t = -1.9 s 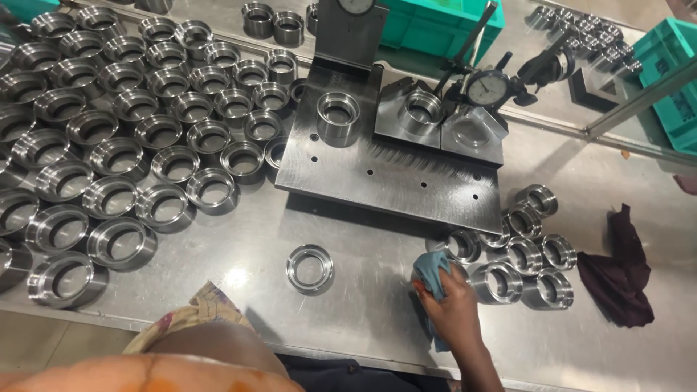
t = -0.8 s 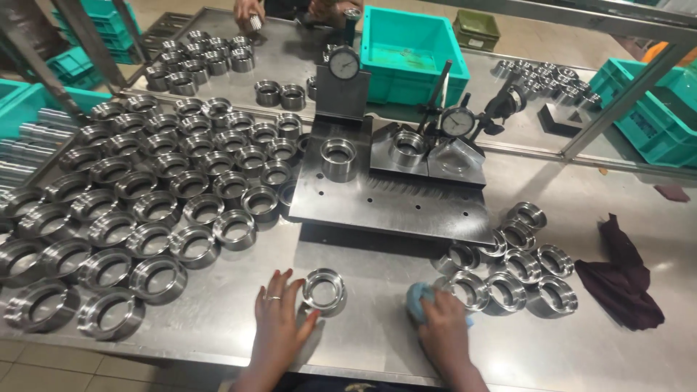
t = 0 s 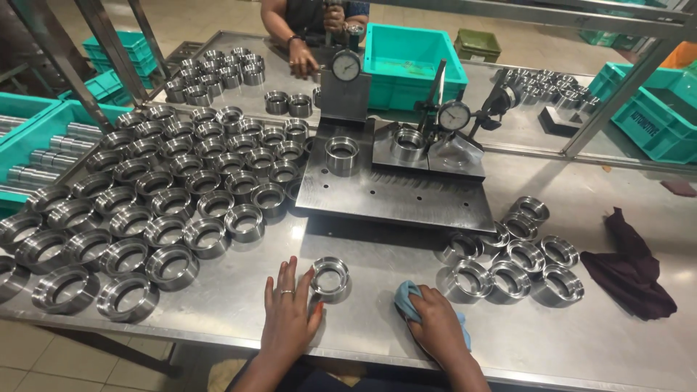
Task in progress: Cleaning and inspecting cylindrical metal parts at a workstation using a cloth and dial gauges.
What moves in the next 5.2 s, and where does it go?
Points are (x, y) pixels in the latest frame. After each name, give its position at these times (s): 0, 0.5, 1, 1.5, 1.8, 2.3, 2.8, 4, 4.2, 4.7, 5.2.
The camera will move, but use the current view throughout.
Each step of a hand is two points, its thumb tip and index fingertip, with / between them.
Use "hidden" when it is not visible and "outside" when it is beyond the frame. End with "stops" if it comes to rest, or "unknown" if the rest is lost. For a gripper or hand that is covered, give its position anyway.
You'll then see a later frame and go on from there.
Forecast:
light blue cloth: (408, 301) (407, 297) (408, 295) (407, 291) (406, 285) (396, 298) stops
left hand: (321, 306)/(309, 269) (317, 305)/(308, 275) (313, 307)/(309, 276) (324, 307)/(316, 266) (344, 298)/(331, 287) (358, 297)/(347, 275) (354, 294)/(344, 267) (352, 294)/(341, 272) stops
right hand: (410, 321)/(408, 299) (410, 319)/(407, 296) (410, 316)/(408, 291) (411, 313)/(408, 288) (399, 299)/(400, 290) (389, 310)/(392, 297) (387, 310)/(390, 296) (386, 312)/(392, 298) (386, 312)/(391, 299) (386, 312)/(391, 299) (389, 317)/(394, 304)

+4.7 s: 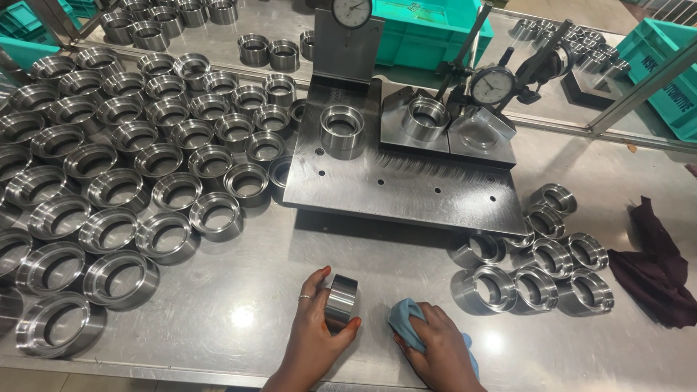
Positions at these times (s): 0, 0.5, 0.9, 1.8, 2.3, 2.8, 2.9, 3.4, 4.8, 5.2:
light blue cloth: (406, 321) (405, 325) (431, 333) (411, 302) outside (372, 345) (409, 347) (386, 373) (457, 143) (456, 162)
shiny steel ring: (341, 299) (341, 301) (366, 325) (398, 346) (365, 344) (359, 311) (371, 343) (381, 325) hidden hidden
shiny steel ring: (168, 237) (168, 237) (168, 237) (168, 237) (168, 237) (168, 237) (168, 237) (168, 237) (169, 245) (241, 302)
left hand: (359, 321)/(344, 291) (357, 325)/(347, 292) (376, 356)/(381, 326) (410, 383)/(410, 340) (331, 337)/(369, 308) (325, 293)/(358, 289) (330, 305)/(365, 300) (347, 295)/(376, 293) (205, 265)/(172, 268) (261, 320)/(238, 312)
right hand: (396, 338)/(401, 320) (398, 344)/(404, 326) (403, 341)/(414, 318) (385, 321)/(393, 311) outside/(403, 386) (372, 362)/(390, 333) (383, 377)/(397, 349) (382, 390)/(397, 367) (450, 147)/(467, 151) (447, 169)/(466, 166)

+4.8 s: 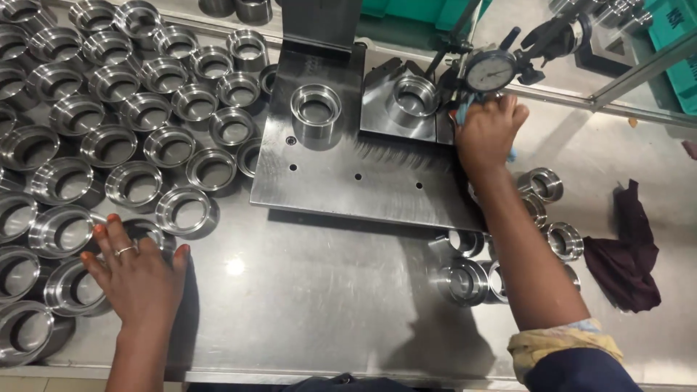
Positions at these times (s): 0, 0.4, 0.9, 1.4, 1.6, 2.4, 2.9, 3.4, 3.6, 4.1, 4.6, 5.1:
light blue cloth: (465, 109) (462, 133) (403, 298) outside (392, 353) (373, 378) (377, 329) (400, 310) (483, 194) (484, 111) (466, 112) (475, 138)
shiny steel ring: hidden hidden (401, 283) (433, 273) stops
shiny steel ring: (142, 240) (225, 306) (337, 334) (409, 363) (382, 369) (334, 364) (342, 310) (376, 313) (458, 189) hidden hidden hidden
left hand: (186, 250)/(152, 255) (250, 309)/(226, 301) (349, 343)/(345, 296) (401, 378)/(397, 359) (407, 391)/(408, 347) (307, 327)/(354, 280) (302, 272)/(351, 270) (341, 283)/(376, 259) (327, 280)/(349, 246) (340, 286)/(339, 271) (335, 291)/(335, 279) (325, 291)/(327, 279)
right hand: (457, 113)/(476, 118) (450, 140)/(472, 138) (420, 326)/(409, 307) (374, 328)/(372, 311) (377, 330)/(377, 310) outside/(390, 373) (362, 346)/(380, 319) (393, 325)/(406, 311) (479, 213)/(472, 199) (476, 132)/(483, 122) (463, 121)/(477, 119) (469, 158)/(484, 151)

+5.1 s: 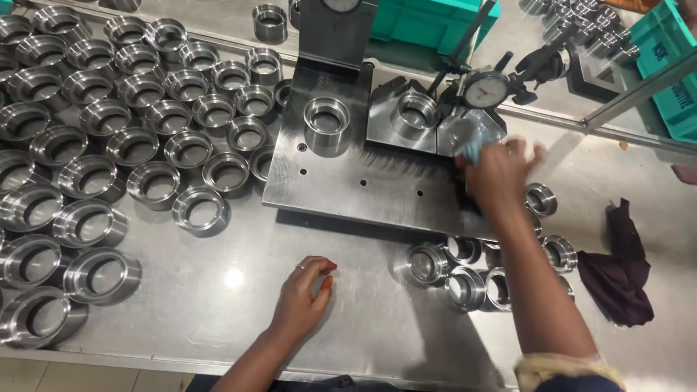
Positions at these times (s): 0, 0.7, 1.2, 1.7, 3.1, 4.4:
light blue cloth: (473, 150) (392, 308) (381, 301) (366, 305) (419, 296) (392, 298)
shiny steel ring: hidden hidden hidden hidden (397, 334) (361, 311)
left hand: (330, 281)/(333, 269) (397, 303)/(394, 262) (360, 258)/(371, 266) (341, 263)/(351, 271) (406, 369)/(405, 338) (332, 277)/(362, 280)
right hand: (467, 168)/(481, 162) (409, 341)/(411, 283) (437, 303)/(427, 272) (414, 350)/(403, 329) (384, 307)/(383, 289) (371, 331)/(380, 305)

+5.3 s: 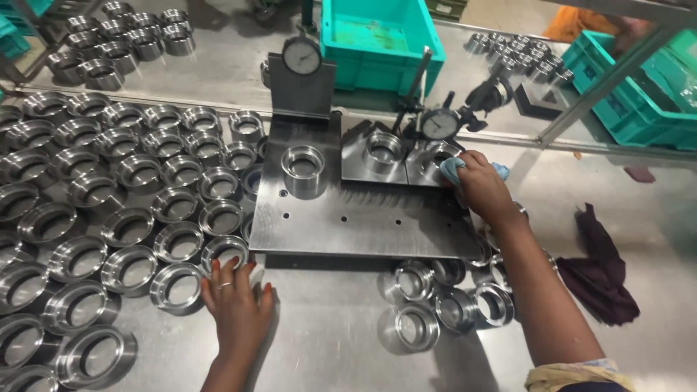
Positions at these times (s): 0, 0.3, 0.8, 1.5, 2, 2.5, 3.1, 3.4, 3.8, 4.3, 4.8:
light blue cloth: (454, 169) (476, 187) (428, 155) (378, 300) (397, 311) (450, 286) (424, 325) (431, 312) (416, 329) (412, 329) (453, 244)
shiny steel ring: (438, 162) (421, 191) (394, 236) (360, 293) (401, 290) hidden hidden hidden hidden hidden hidden
shiny steel ring: (179, 287) (179, 287) (179, 287) (179, 287) (181, 274) (322, 309) (391, 340) (374, 326) (373, 329) (387, 331) (432, 228)
left hand: (269, 288)/(253, 267) (279, 292)/(262, 269) (279, 293)/(263, 270) (273, 301)/(258, 275) (248, 291)/(228, 276) (340, 339)/(332, 294) (406, 364)/(401, 334) (373, 348)/(376, 288) (350, 331)/(373, 297) (359, 307)/(386, 300) (355, 318)/(350, 290)
right hand: (451, 186)/(451, 175) (430, 169)/(439, 165) (420, 159)/(438, 155) (385, 308)/(391, 299) (408, 327)/(401, 307) (438, 293)/(442, 275) (382, 310)/(383, 294) (397, 328)/(398, 309) (397, 345)/(398, 314) (397, 361)/(402, 335) (448, 264)/(441, 239)

